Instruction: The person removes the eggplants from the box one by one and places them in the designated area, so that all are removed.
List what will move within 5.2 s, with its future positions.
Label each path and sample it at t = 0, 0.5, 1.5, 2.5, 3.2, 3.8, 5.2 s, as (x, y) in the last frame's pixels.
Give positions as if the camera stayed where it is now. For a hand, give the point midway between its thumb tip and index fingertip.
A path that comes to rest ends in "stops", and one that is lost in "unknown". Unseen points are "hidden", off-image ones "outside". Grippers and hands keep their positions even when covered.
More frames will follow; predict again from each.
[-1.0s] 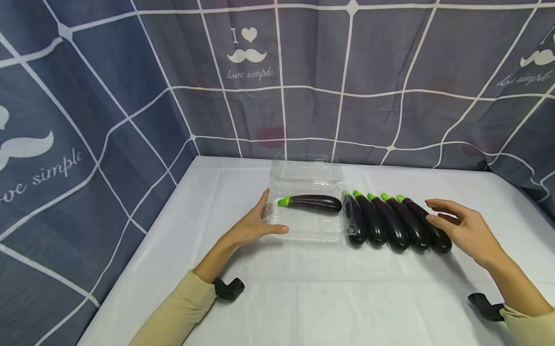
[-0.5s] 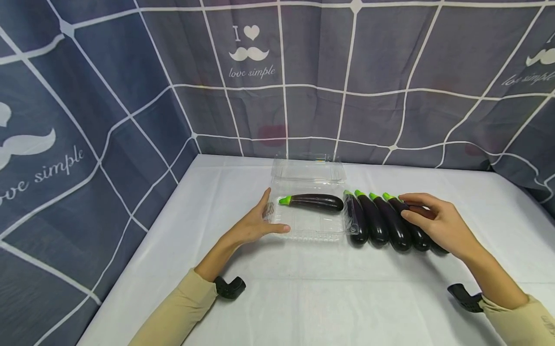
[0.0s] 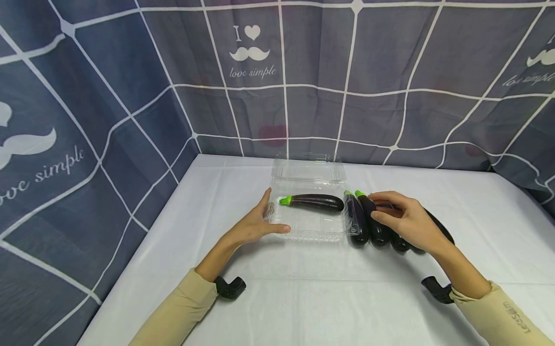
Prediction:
dark purple eggplant with green stem: (314, 202) (314, 202) (313, 200) (310, 207) (311, 205) (314, 196) (359, 188)
right hand: (369, 206) (344, 205) (310, 196) (306, 209) (305, 208) (310, 197) (356, 186)

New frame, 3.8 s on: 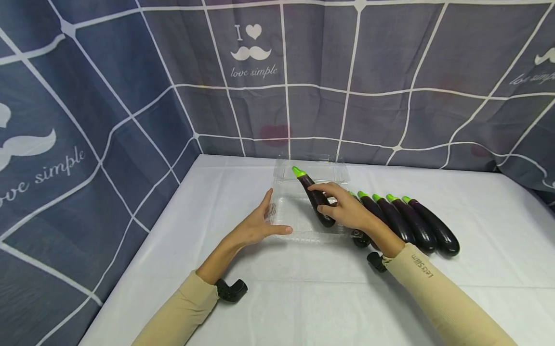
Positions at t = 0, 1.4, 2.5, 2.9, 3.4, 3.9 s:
dark purple eggplant with green stem: (317, 197) (362, 189) (448, 210) (464, 219) (460, 224) (455, 229)
right hand: (312, 198) (359, 187) (445, 207) (462, 213) (458, 219) (456, 223)

